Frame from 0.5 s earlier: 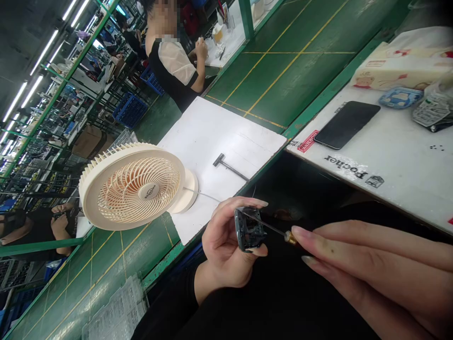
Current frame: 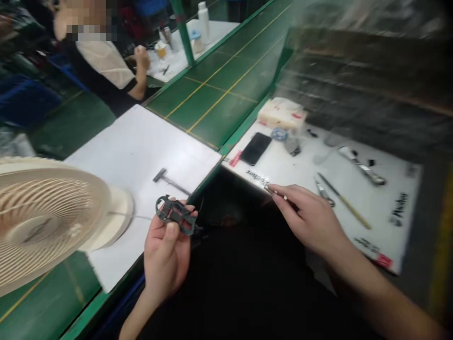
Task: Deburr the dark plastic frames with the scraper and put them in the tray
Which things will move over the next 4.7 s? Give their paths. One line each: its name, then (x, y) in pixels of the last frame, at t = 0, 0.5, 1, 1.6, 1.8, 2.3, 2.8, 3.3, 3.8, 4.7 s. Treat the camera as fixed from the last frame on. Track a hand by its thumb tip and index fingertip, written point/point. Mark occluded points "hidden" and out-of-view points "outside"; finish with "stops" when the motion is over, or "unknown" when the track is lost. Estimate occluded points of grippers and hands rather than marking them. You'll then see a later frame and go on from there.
dark plastic car-body frame: (177, 215) (215, 219) (225, 222) (228, 228) (226, 225) (229, 226) (227, 225) (227, 228) (229, 229) (226, 226)
red-handled scraper: (277, 194) (305, 175) (304, 185) stops
left hand: (179, 218)/(178, 204) (222, 212)/(218, 197) (227, 226)/(222, 204) (227, 231)/(224, 208) (226, 223)/(225, 205) (229, 222)/(229, 206) (230, 223)/(223, 207) (228, 223)/(228, 208) (231, 228)/(227, 208) (226, 221)/(226, 206)
right hand: (279, 200)/(268, 191) (301, 188)/(297, 181) (229, 208)/(232, 217) (229, 212)/(243, 225) (234, 202)/(238, 217) (231, 226)/(236, 231) (236, 215)/(232, 219) (233, 224)/(232, 219) (232, 220)/(242, 228) (234, 222)/(242, 229)

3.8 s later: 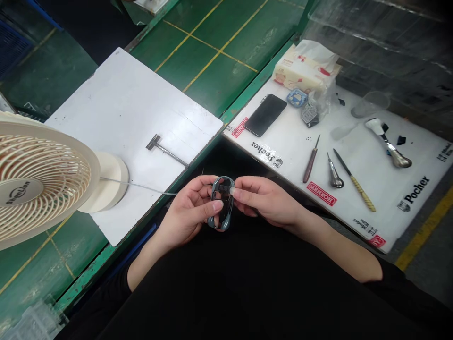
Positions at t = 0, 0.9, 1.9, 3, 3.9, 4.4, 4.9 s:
dark plastic car-body frame: (222, 203) (219, 200) (217, 200) (218, 196) (225, 200) (227, 197) (228, 194)
left hand: (224, 203)/(222, 182) (219, 196)/(221, 179) (218, 200)/(218, 180) (219, 207)/(207, 197) (217, 193)/(222, 191) (215, 199)/(221, 184) (217, 203)/(221, 188)
right hand: (226, 195)/(237, 202) (228, 198)/(236, 204) (221, 198)/(225, 193) (227, 200)/(228, 202) (230, 177)/(233, 188) (233, 178)/(238, 189) (235, 180)/(240, 191)

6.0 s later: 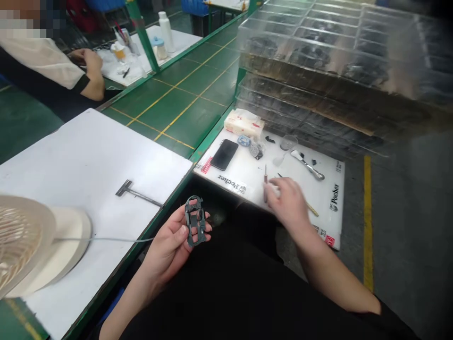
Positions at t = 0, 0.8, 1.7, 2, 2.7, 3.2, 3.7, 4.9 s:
dark plastic car-body frame: (196, 221) (177, 233) (172, 242) (175, 239) (177, 234) (179, 228) (181, 229) (183, 233)
short silver metal tool: (277, 195) (228, 220) (207, 233) (208, 234) (202, 222) (203, 216) (201, 217) (204, 224)
left hand: (193, 225)/(197, 202) (164, 237)/(176, 212) (167, 260)/(176, 221) (178, 260)/(172, 220) (177, 249)/(173, 217) (180, 244)/(176, 213) (182, 244)/(177, 213) (184, 250)/(178, 218)
right hand: (263, 186)/(264, 188) (227, 224)/(216, 216) (209, 232)/(198, 230) (207, 232)/(198, 230) (203, 224)/(197, 212) (208, 219)/(199, 211) (213, 220)/(199, 216) (216, 223)/(202, 220)

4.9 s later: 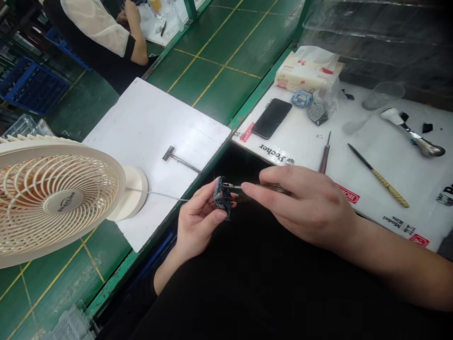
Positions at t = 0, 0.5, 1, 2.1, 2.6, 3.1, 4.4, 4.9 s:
dark plastic car-body frame: (222, 196) (225, 196) (226, 193) (243, 181) (284, 180) (293, 176) (301, 152) (301, 152)
short silver metal tool: (249, 188) (251, 187) (248, 184) (338, 168) (351, 173) stops
small black plastic part: hidden hidden hidden hidden hidden hidden (303, 175) (243, 187)
left hand: (224, 212)/(217, 181) (227, 212)/(220, 181) (228, 209)/(220, 179) (243, 176)/(249, 172) (289, 176)/(292, 166) (302, 176)/(299, 166) (299, 182)/(298, 169) (243, 193)/(242, 184)
right hand: (260, 190)/(245, 185) (254, 190)/(245, 179) (257, 186)/(243, 181) (336, 169)/(331, 167) (291, 185)/(289, 180) (312, 178)/(299, 178) (309, 182)/(302, 182) (247, 192)/(244, 196)

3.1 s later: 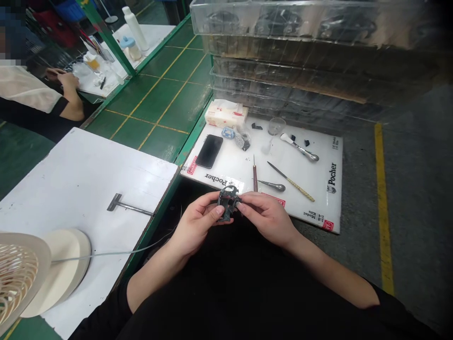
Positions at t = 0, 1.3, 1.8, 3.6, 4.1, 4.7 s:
dark plastic car-body frame: (227, 204) (237, 177) (237, 177) hidden hidden hidden
small black plastic part: hidden (223, 208) (176, 232) outside outside outside
small metal hammer: (130, 207) (130, 207) (130, 207) hidden (110, 310) outside
left hand: (225, 207)/(228, 196) (219, 215)/(219, 203) (178, 239)/(173, 231) outside outside outside
right hand: (237, 204)/(230, 205) (230, 212)/(224, 213) (182, 236)/(178, 242) unknown

